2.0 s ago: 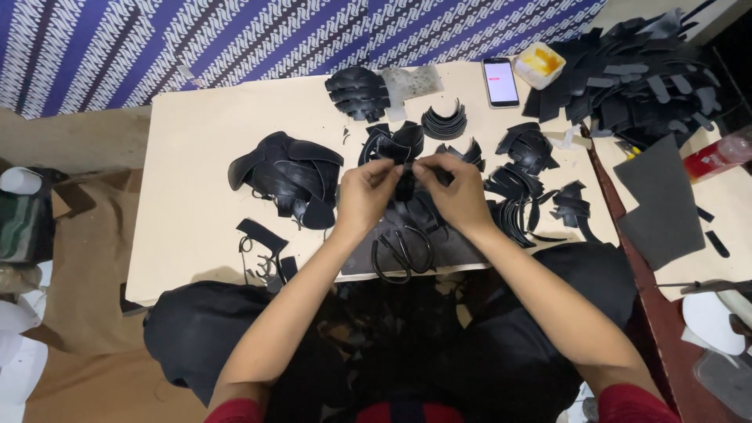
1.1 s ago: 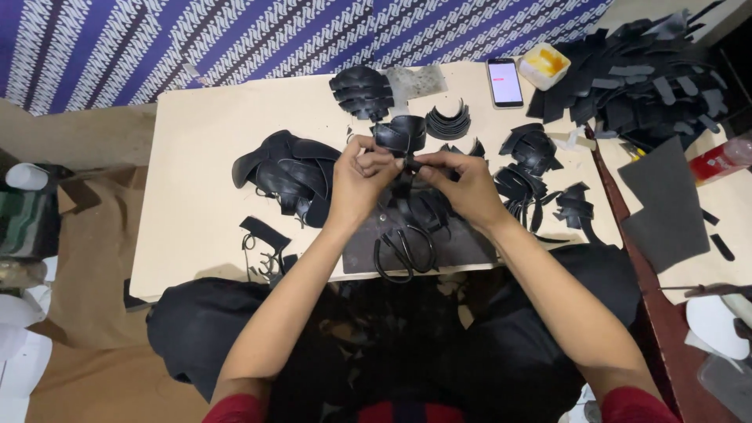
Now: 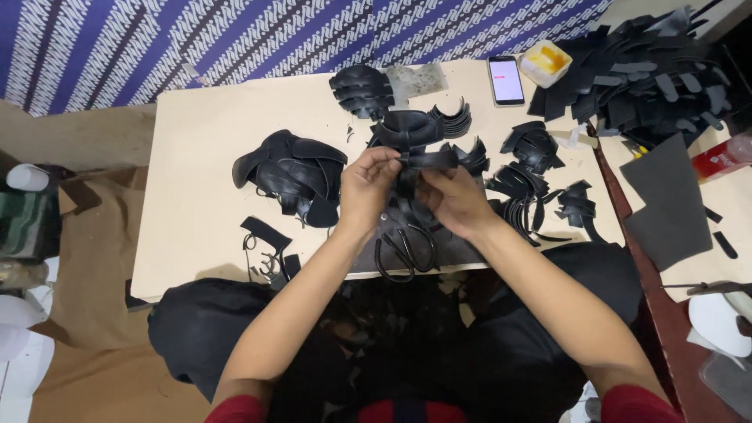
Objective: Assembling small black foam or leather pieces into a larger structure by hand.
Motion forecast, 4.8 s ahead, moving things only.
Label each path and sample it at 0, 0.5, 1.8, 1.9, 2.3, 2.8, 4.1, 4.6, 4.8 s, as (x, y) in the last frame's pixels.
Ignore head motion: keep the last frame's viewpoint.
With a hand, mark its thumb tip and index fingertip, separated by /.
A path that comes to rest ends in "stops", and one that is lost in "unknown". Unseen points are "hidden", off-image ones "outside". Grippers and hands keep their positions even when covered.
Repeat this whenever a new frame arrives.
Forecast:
woven black leather sandal upper: (410, 135) (420, 133) (399, 145) (405, 146) (406, 147) (359, 130) (385, 142) stops
left hand: (399, 161)/(399, 155) (400, 156)/(389, 137) (410, 159)/(402, 159) (416, 162)/(409, 164) (411, 171)/(406, 173) (365, 142)/(358, 134) (383, 169)/(378, 166) stops
right hand: (423, 169)/(417, 161) (432, 155)/(433, 153) (423, 156)/(410, 153) (417, 163)/(420, 161) (415, 165)/(423, 158) (499, 126)/(500, 120) (538, 143)/(543, 132) (498, 139)/(518, 125) (504, 134)/(518, 127)

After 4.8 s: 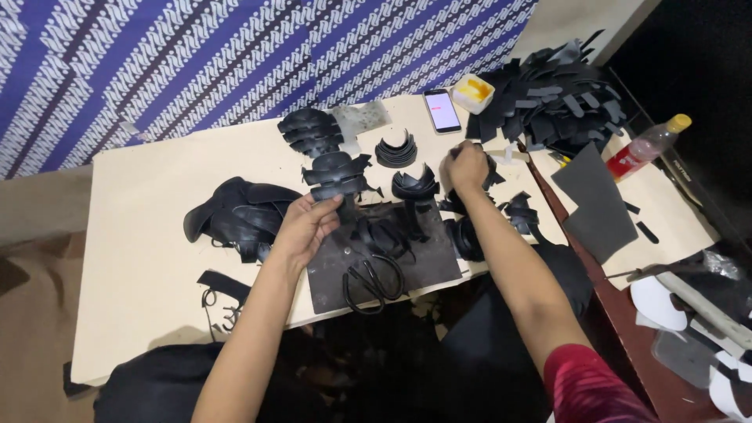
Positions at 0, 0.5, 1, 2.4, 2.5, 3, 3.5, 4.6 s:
woven black leather sandal upper: (337, 177) (335, 169) (339, 165) (351, 174) (338, 172) (345, 169) (347, 170) (361, 168)
short black leather strap: (454, 154) (390, 189) (403, 197) (397, 193) (393, 194) (404, 201) (397, 202) (394, 199)
left hand: (341, 201)/(337, 199) (353, 196)/(352, 187) (362, 196)/(359, 189) (367, 204)/(365, 199) (359, 200)/(356, 194) (369, 198)/(362, 190) (364, 200)/(358, 192) (369, 203)/(367, 196)
right hand: (450, 157)/(461, 150) (396, 191)/(403, 182) (380, 193)/(385, 179) (371, 203)/(374, 201) (394, 178)/(371, 178) (380, 194)/(383, 186) (377, 194)/(372, 191) (372, 196)/(376, 194)

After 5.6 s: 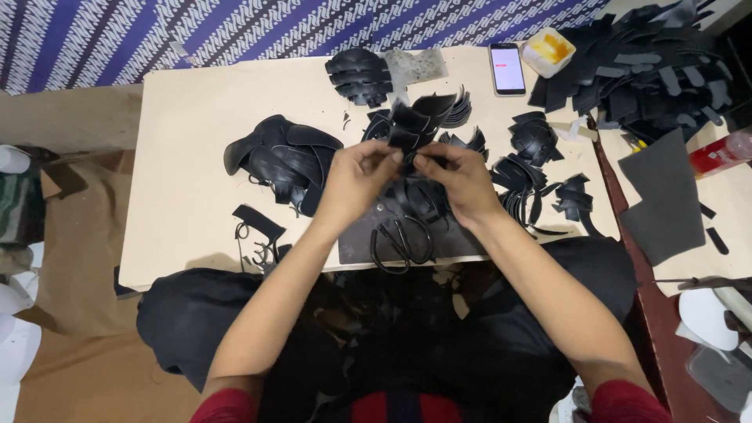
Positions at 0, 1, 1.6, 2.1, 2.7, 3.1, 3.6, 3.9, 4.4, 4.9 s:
woven black leather sandal upper: (414, 123) (413, 116) (418, 111) (410, 106) (404, 119) (410, 114) (400, 120) (392, 123) (396, 128) (394, 142)
short black leather strap: (436, 161) (434, 160) (435, 156) (431, 146) (425, 153) (424, 151) (415, 157) (409, 158) (412, 154) (409, 162)
left hand: (401, 159)/(402, 154) (407, 161)/(405, 149) (407, 149)/(406, 144) (396, 147)/(399, 142) (406, 151)/(402, 149) (406, 152)/(399, 152) (423, 158)/(412, 144) (415, 159)/(409, 148) (417, 147)/(415, 139) (410, 156)/(402, 146)
right hand: (411, 160)/(415, 153) (416, 163)/(420, 149) (456, 121)/(440, 143) (430, 151)/(430, 151) (427, 154)/(425, 143) (424, 151)/(425, 144) (420, 153)/(419, 144) (417, 158)/(422, 153) (406, 164)/(415, 154) (396, 181)/(405, 160)

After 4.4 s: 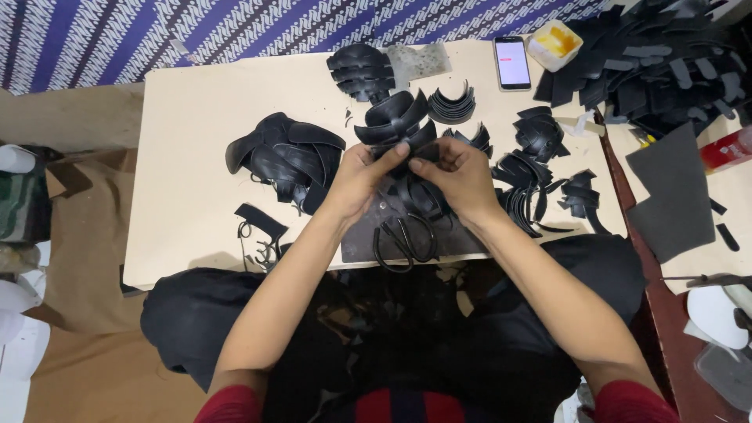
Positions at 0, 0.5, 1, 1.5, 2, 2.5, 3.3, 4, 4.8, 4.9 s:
woven black leather sandal upper: (397, 126) (395, 139) (385, 138) (359, 67) stops
tapered black leather tongue piece: hidden hidden hidden (332, 147) (350, 105) (409, 151) (399, 157) (399, 162) (342, 135) (343, 134)
left hand: (418, 144)/(416, 137) (411, 153)/(404, 143) (351, 145)/(350, 149) (344, 156)/(345, 152) (342, 124)/(335, 123) (396, 151)/(395, 141) (402, 170)/(401, 160) (397, 167)/(401, 155) (341, 134)/(339, 121) (341, 136)/(339, 124)
right hand: (407, 162)/(417, 151) (398, 179)/(407, 157) (388, 157)/(398, 152) (332, 132)/(335, 119) (340, 143)/(350, 120) (422, 157)/(425, 155) (414, 163)/(418, 151) (403, 171)/(405, 162) (445, 150)/(439, 149) (448, 137)/(441, 137)

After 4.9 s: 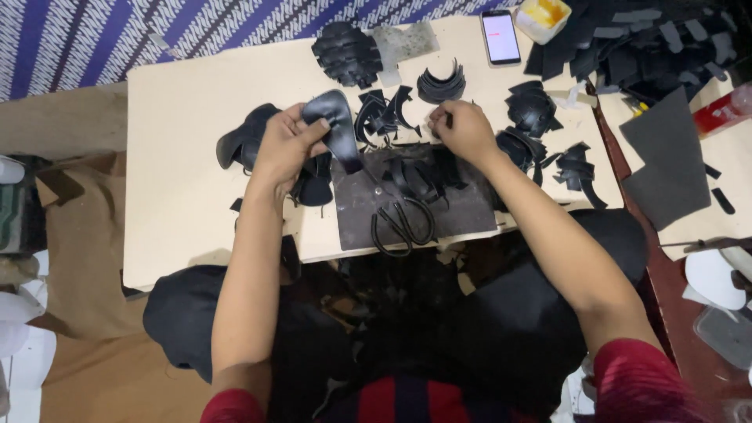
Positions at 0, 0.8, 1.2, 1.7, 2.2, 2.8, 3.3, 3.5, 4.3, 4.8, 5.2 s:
tapered black leather tongue piece: (335, 121) (358, 133) (363, 130) (353, 123) (359, 130) (365, 132) (395, 137) stops
curved black leather strap: hidden hidden hidden hidden (431, 78) (437, 62) (428, 123) (435, 133) (431, 148) (438, 142) (431, 141)
left hand: (333, 122)/(330, 111) (353, 134)/(352, 120) (359, 133)/(359, 117) (346, 123)/(346, 109) (354, 130)/(353, 119) (360, 133)/(362, 121) (391, 142)/(387, 127) (399, 145)/(397, 133) stops
right hand: (441, 119)/(433, 119) (388, 139)/(384, 127) (388, 139)/(387, 123) (461, 110)/(461, 108) (439, 100)/(439, 93) (439, 72)/(443, 52) (418, 128)/(420, 111) (411, 133)/(415, 121) (408, 135)/(408, 132) stops

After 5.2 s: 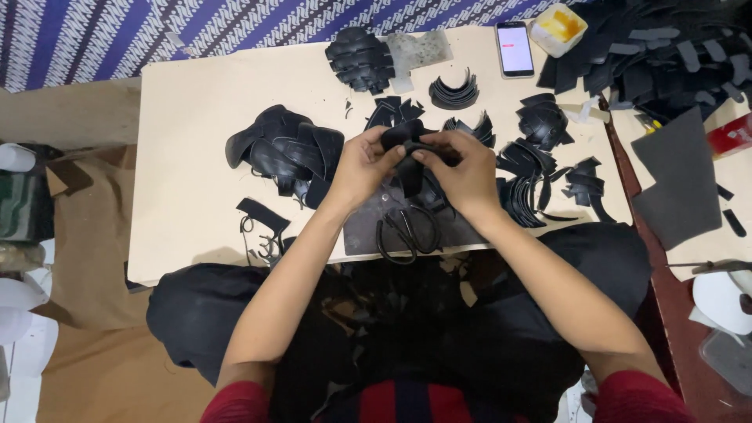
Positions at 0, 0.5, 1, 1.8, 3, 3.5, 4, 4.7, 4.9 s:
left hand: (407, 152)/(407, 140) (407, 150)/(407, 139) (417, 155)/(414, 144) (413, 151)/(412, 135) (407, 164)/(411, 150) (411, 171)/(406, 159) (416, 160)/(412, 151) stops

